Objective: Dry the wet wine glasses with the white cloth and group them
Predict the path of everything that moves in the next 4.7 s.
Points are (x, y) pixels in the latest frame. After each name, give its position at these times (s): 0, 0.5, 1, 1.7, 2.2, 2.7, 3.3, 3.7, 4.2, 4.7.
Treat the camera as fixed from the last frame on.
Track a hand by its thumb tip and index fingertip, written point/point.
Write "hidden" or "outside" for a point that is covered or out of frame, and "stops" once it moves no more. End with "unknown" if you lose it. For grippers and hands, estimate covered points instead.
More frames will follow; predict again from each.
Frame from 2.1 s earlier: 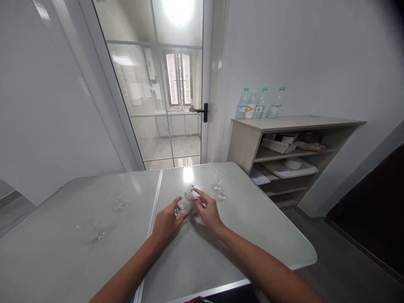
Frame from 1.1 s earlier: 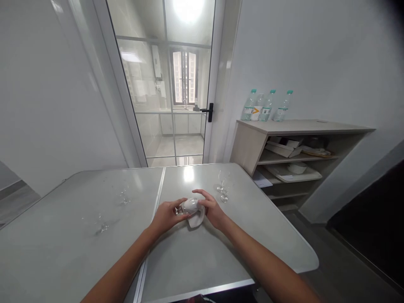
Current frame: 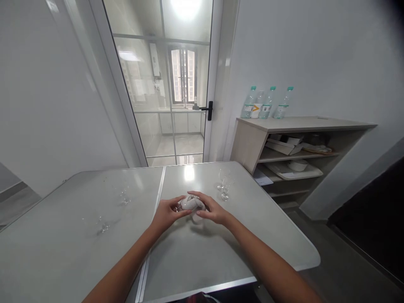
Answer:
white cloth: (195, 207) (195, 208) (196, 208) (198, 205) (200, 214) (200, 215) (203, 208) (206, 194) (200, 210) (204, 209)
clear wine glass: (186, 205) (187, 208) (190, 205) (190, 202) (191, 209) (191, 205) (189, 201) (185, 196) (192, 212) (194, 209)
left hand: (190, 213)/(187, 198) (191, 216)/(188, 200) (190, 209)/(189, 207) (190, 210)/(186, 197) (192, 215)/(191, 203) (190, 212)/(189, 203) (188, 209)/(186, 197) (181, 205)/(182, 193) (186, 215)/(184, 216) (187, 213)/(181, 216)
right hand: (198, 212)/(189, 193) (197, 216)/(187, 198) (202, 202)/(191, 190) (207, 186)/(197, 183) (198, 196)/(193, 187) (201, 194)/(195, 185) (200, 199)/(196, 187) (208, 189)/(208, 177) (197, 202)/(191, 207) (201, 195)/(194, 199)

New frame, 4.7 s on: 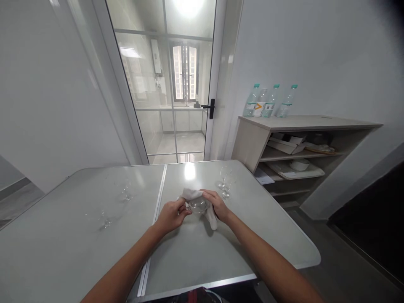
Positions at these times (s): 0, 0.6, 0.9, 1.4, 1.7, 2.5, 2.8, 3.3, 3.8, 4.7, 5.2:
white cloth: (205, 207) (188, 198) (201, 208) (204, 210) (198, 208) (206, 214) (210, 209) (207, 212) (204, 213) (195, 216) (192, 224)
clear wine glass: (195, 206) (191, 205) (192, 208) (194, 202) (186, 192) (198, 209) (195, 199) (189, 193) (186, 191) (194, 194) (187, 203)
left hand: (188, 210)/(183, 213) (186, 208)/(185, 208) (193, 212)/(180, 216) (192, 206)/(178, 211) (184, 196)/(174, 208) (194, 216)/(187, 221) (194, 204)/(180, 210) (186, 196)/(179, 200) (183, 195)/(182, 202) (190, 204)/(191, 206) (181, 196)/(186, 192)
right hand: (203, 193)/(195, 197) (200, 213)/(189, 208) (198, 203)/(191, 204) (205, 189)/(196, 195) (204, 193)/(195, 191) (202, 192)/(203, 200) (210, 185)/(195, 196) (211, 199)/(200, 197) (207, 196)/(197, 197) (193, 202)/(193, 200) (188, 217)/(188, 214)

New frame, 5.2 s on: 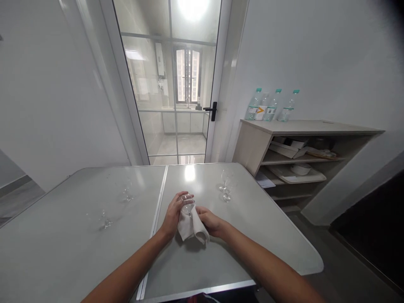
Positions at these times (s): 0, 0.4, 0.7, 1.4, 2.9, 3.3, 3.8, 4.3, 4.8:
white cloth: (193, 226) (191, 225) (193, 227) (193, 229) (187, 240) (185, 238) (183, 234) (192, 206) (190, 228)
clear wine glass: (187, 205) (188, 206) (187, 205) (183, 208) (175, 211) (175, 212) (174, 213) (168, 209) (180, 223)
left hand: (182, 198)/(187, 193) (185, 201)/(185, 193) (183, 198)/(186, 193) (178, 196)/(184, 196) (173, 194)/(179, 207) (171, 194)/(176, 203) (170, 195)/(175, 203) (156, 196)/(169, 202) (176, 216)/(187, 223)
right hand: (189, 218)/(188, 216) (189, 214)/(189, 209) (189, 218)/(188, 219) (185, 218)/(185, 222) (183, 231)/(184, 231) (182, 225)/(184, 225) (181, 221)/(184, 226) (201, 196)/(196, 196) (187, 221)/(187, 219)

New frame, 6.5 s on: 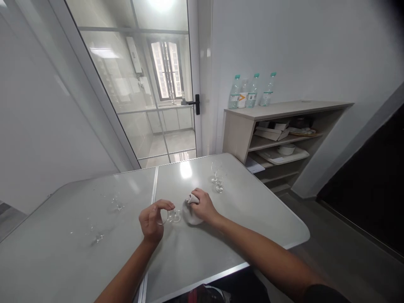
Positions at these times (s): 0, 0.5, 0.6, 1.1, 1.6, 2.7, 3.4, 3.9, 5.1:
white cloth: (192, 209) (195, 231) (195, 231) (196, 233) (202, 211) (203, 209) (199, 212) (194, 216) (191, 204)
clear wine glass: (169, 216) (169, 210) (169, 210) (172, 204) (197, 179) (204, 174) stops
clear wine glass: (116, 202) (116, 202) (116, 202) (116, 202) (116, 202) (116, 202) (116, 199) (137, 198) (171, 206)
left hand: (156, 207)/(170, 212) (159, 200)/(171, 202) (160, 199)/(171, 200) (162, 197)/(165, 190) (163, 196)/(169, 200) (172, 198)/(171, 199) (131, 195)/(128, 190) (140, 191)/(145, 189) (163, 192)/(172, 192)
right hand: (193, 203)/(192, 204) (188, 232)/(175, 221) (187, 232)/(174, 221) (187, 231)/(174, 220) (199, 201)/(196, 190) (202, 195)/(201, 193) (198, 200)/(197, 200) (194, 206)/(185, 203) (194, 187)/(188, 192)

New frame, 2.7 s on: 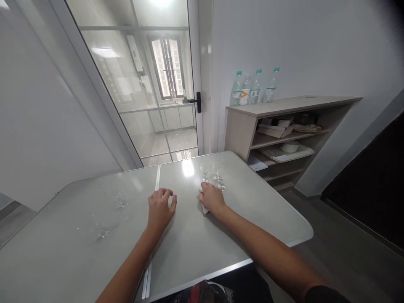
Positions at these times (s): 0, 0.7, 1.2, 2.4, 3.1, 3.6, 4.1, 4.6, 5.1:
white cloth: (205, 207) (201, 210) (196, 214) (193, 202) (184, 206) (190, 196) (184, 198) (190, 192) (182, 197)
clear wine glass: (120, 199) (119, 197) (140, 196) (173, 204) (168, 203) (172, 205) (163, 200) (171, 204) (157, 202)
left hand: (174, 196)/(173, 197) (134, 194)/(131, 188) (143, 189)/(148, 187) (165, 190)/(174, 191) (179, 196)/(171, 192) (180, 197)/(174, 194) (175, 194)/(166, 191) (181, 197)/(174, 193) (168, 191)/(159, 191)
right hand: (204, 194)/(203, 192) (200, 198)/(199, 198) (196, 204)/(187, 201) (196, 185)/(190, 190) (189, 202)/(188, 199) (191, 194)/(197, 192) (189, 197)/(188, 191) (195, 190)/(196, 188) (195, 200)/(194, 204)

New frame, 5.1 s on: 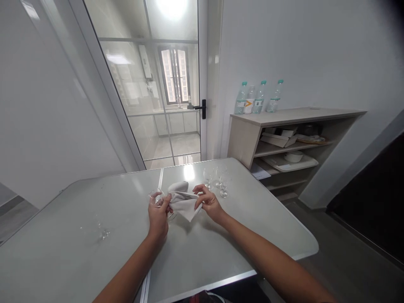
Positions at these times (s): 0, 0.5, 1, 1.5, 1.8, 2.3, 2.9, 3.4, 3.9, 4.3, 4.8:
white cloth: (184, 201) (188, 222) (193, 216) (192, 212) (196, 190) (191, 205) (194, 208) (193, 204) (193, 205) (194, 207) (190, 206)
clear wine glass: (160, 205) (172, 204) (171, 204) (177, 200) (182, 201) (185, 209) (187, 219) (190, 209) (189, 213) (187, 219) (187, 211)
left hand: (171, 195)/(162, 194) (185, 203)/(176, 197) (183, 201)/(175, 197) (182, 202)/(174, 194) (186, 207)/(181, 195) (188, 217)/(187, 201) (190, 208)/(193, 221) (191, 217)/(188, 202) (194, 211)/(193, 218) (190, 205)/(193, 220) (194, 215)/(190, 210)
right hand: (197, 205)/(197, 209) (191, 213)/(185, 199) (193, 201)/(189, 201) (197, 191)/(198, 200) (199, 190)/(196, 190) (191, 209)/(185, 193) (199, 202)/(190, 196) (195, 195)/(190, 192) stops

